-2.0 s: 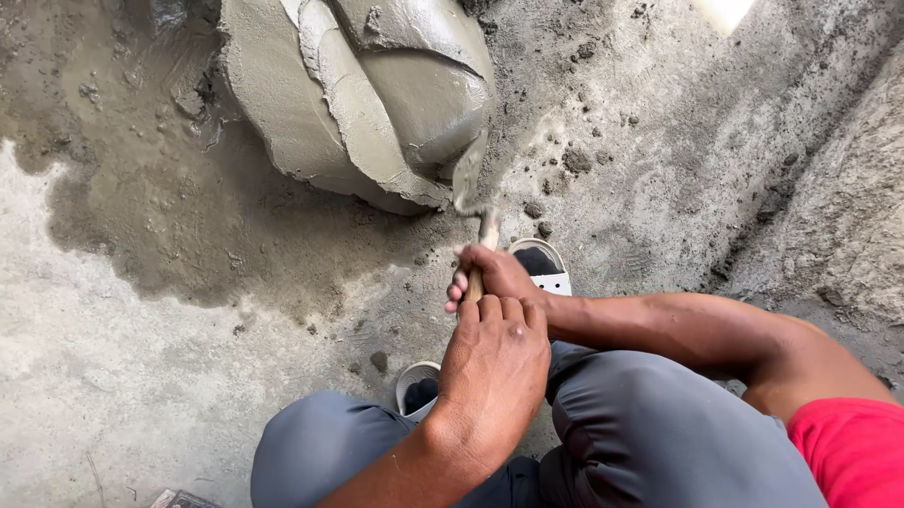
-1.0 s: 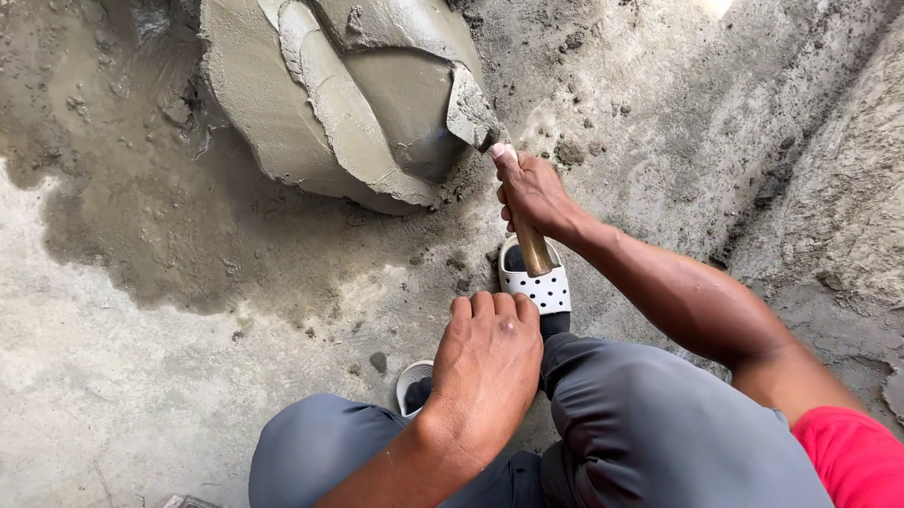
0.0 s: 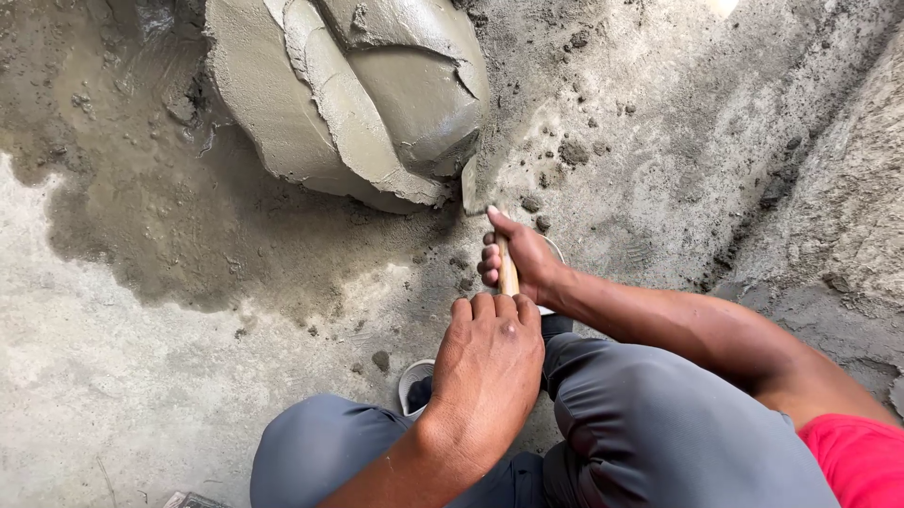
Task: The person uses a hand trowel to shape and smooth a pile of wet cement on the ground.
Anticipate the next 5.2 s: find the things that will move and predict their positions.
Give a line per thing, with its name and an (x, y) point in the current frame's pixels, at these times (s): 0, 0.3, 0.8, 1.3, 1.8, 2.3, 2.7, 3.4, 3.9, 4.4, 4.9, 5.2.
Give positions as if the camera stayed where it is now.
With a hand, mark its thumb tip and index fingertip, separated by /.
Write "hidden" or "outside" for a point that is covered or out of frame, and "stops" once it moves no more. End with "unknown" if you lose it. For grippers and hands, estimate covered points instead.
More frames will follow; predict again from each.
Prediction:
hand trowel with wooden handle: (496, 223) (515, 187) (528, 146) (523, 173) (506, 201) (496, 223) (529, 179) (510, 146) (487, 163) (553, 99) (544, 88) (539, 89)
left hand: (520, 331)/(508, 302) (517, 336)/(506, 313) (512, 339)/(502, 311) (516, 338)/(504, 312) (518, 336)/(506, 308) (526, 337)/(514, 312) (547, 342)/(530, 334) (534, 352)/(515, 340) (535, 352)/(517, 334) (530, 350)/(510, 329) stops
right hand: (495, 209)/(495, 237) (519, 173)/(507, 207) (521, 135)/(528, 164) (522, 161)/(522, 190) (509, 183)/(504, 212) (499, 202)/(497, 238) (538, 181)/(525, 222) (515, 135)/(510, 173) (479, 170)/(503, 196) (549, 121)/(586, 132) (536, 107)/(571, 122) (529, 108)/(564, 123)

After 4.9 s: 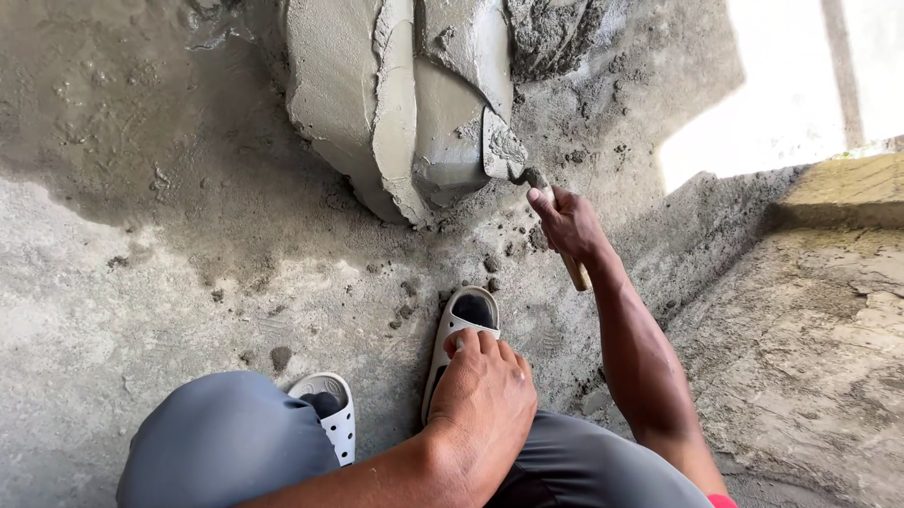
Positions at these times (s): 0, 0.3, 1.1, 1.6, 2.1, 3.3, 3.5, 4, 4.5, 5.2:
hand trowel with wooden handle: (540, 186) (536, 185) (534, 184) (514, 185) (499, 242) (466, 227) (495, 234) (489, 235) (499, 217) (466, 242)
left hand: (491, 391)/(476, 370) (487, 395)/(473, 370) (490, 394)/(473, 372) (484, 394)/(469, 371) (491, 395)/(474, 374) (482, 393)/(474, 357) (478, 391)/(471, 364) (474, 387)/(469, 356) (473, 385)/(466, 358) (466, 382)/(461, 351)
right hand: (531, 196)/(542, 220) (525, 194)/(538, 218) (524, 195)/(538, 218) (507, 197)/(515, 218) (502, 258)/(521, 273) (465, 246)/(467, 259) (491, 242)/(487, 259) (486, 243)/(481, 262) (503, 216)/(488, 242) (470, 243)/(450, 258)

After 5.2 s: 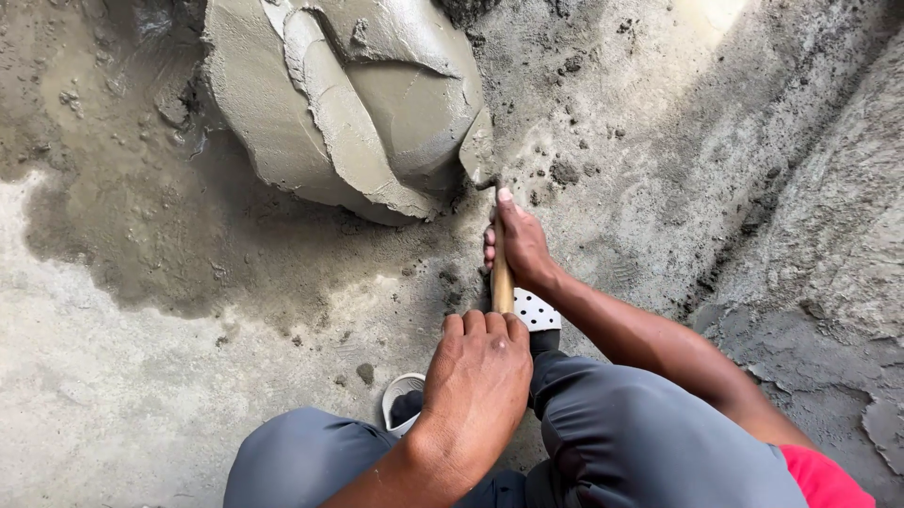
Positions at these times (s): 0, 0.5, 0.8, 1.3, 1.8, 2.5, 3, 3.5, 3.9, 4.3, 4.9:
hand trowel with wooden handle: (501, 198) (495, 218) (506, 193) (515, 162) (519, 196) (502, 158) (515, 178) (530, 142) (527, 141) (516, 192) (578, 143)
left hand: (507, 351)/(495, 322) (510, 350)/(495, 327) (506, 354)/(494, 332) (503, 355)/(491, 326) (505, 351)/(493, 329) (500, 354)/(491, 329) (500, 354)/(492, 326) (502, 356)/(495, 331) (504, 353)/(496, 334) (502, 352)/(492, 329) (549, 423)/(559, 414)
right hand: (505, 197)/(492, 221) (506, 214)/(485, 238) (514, 183)/(498, 211) (521, 151)/(511, 180) (526, 184)/(510, 216) (503, 150)/(502, 183) (524, 168)/(512, 196) (538, 130)/(526, 159) (535, 129)/(527, 160) (522, 180)/(510, 207) (581, 163)/(598, 166)

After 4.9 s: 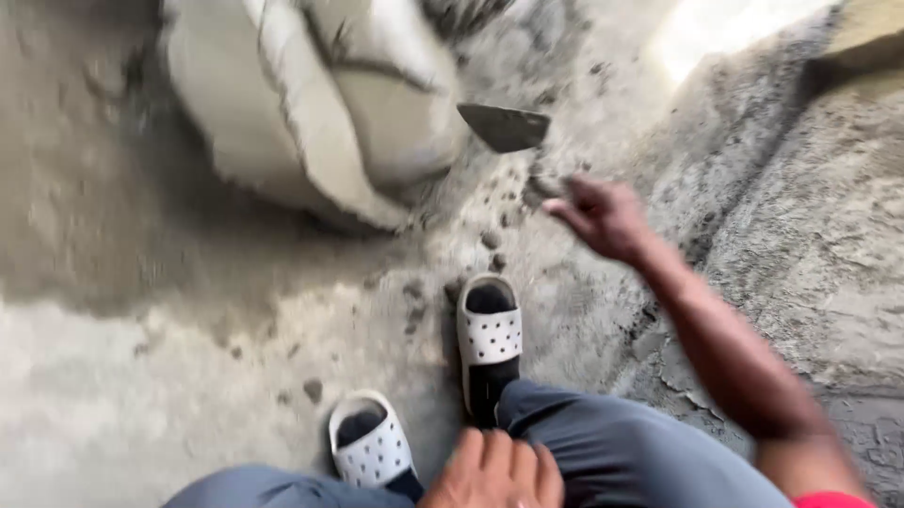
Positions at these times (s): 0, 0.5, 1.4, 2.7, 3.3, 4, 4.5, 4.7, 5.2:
hand trowel with wooden handle: (548, 186) (573, 197) (553, 162) (536, 182) (545, 197) (535, 189) (535, 180) (522, 175) (506, 154)
left hand: (517, 451)/(527, 442) (462, 459)/(465, 465) (416, 489)/(405, 477) (414, 481)/(425, 473) (408, 473)/(420, 466) (413, 461)/(422, 457) (402, 460)/(416, 450) (403, 464)/(418, 450) (390, 460)/(403, 452)
right hand: (550, 204)/(564, 208) (593, 192)/(574, 179) (559, 168)/(558, 153) (545, 191)/(538, 175) (549, 207)/(547, 186) (546, 203)/(542, 181) (543, 194)/(539, 171) (532, 188)/(527, 165) (521, 178)/(524, 161)

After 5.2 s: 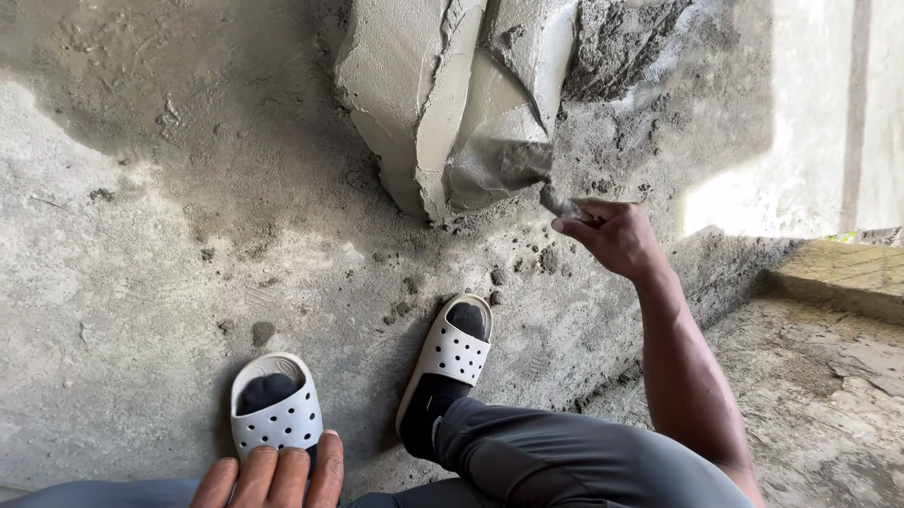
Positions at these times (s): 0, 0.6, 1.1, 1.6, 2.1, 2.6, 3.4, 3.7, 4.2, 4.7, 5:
hand trowel with wooden handle: (557, 202) (538, 234) (546, 210) (552, 185) (523, 235) (526, 217) (517, 227) (528, 209) (526, 245) (516, 246) (516, 248)
left hand: (301, 441)/(322, 437) (298, 440)/(317, 433) (293, 443)/(312, 437) (262, 463)/(279, 450) (262, 459)/(270, 443) (266, 455)/(272, 442) (252, 453)/(254, 440) (245, 455)/(256, 438) (239, 447)/(252, 430) (237, 454)/(246, 438) (255, 450)/(255, 439)
right hand: (561, 229)/(563, 216) (541, 245)/(541, 229) (557, 228)/(558, 211) (565, 213)/(565, 203) (533, 251)/(531, 232) (532, 233)/(534, 211) (518, 244)/(520, 228) (529, 227)/(531, 220) (531, 257)/(534, 241) (518, 256)/(522, 242) (519, 260)/(522, 241)

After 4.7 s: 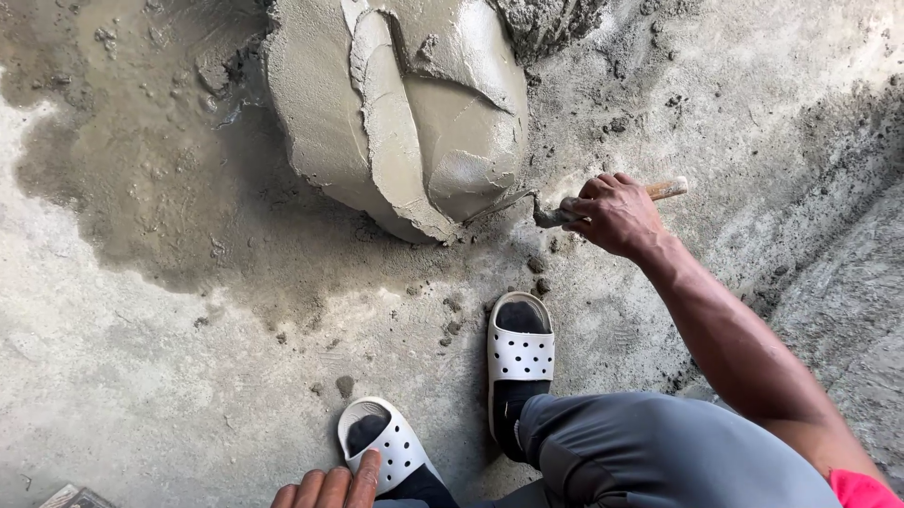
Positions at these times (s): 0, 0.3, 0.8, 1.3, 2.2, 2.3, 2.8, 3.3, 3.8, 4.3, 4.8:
hand trowel with wooden handle: (559, 214) (561, 216) (557, 218) (558, 225) (557, 228) (554, 229) (549, 222) (562, 220) (566, 205) (566, 204) (574, 196)
left hand: (364, 468)/(368, 454) (372, 464)/(370, 454) (371, 466)/(373, 456) (373, 464)/(374, 457) (370, 467)/(372, 459) (371, 464)/(372, 460) (367, 468)/(373, 458) (399, 493)/(367, 455) (388, 482)/(370, 456) (368, 467)/(369, 460) (399, 495)/(366, 456)
right hand: (565, 224)/(565, 208) (568, 228)/(566, 207) (562, 228)/(560, 209) (565, 237)/(564, 216) (565, 238)/(564, 220) (559, 242)/(558, 221) (553, 238)/(554, 215) (571, 231)/(567, 212) (576, 217)/(573, 200) (576, 214)/(576, 198) (588, 204)/(586, 187)

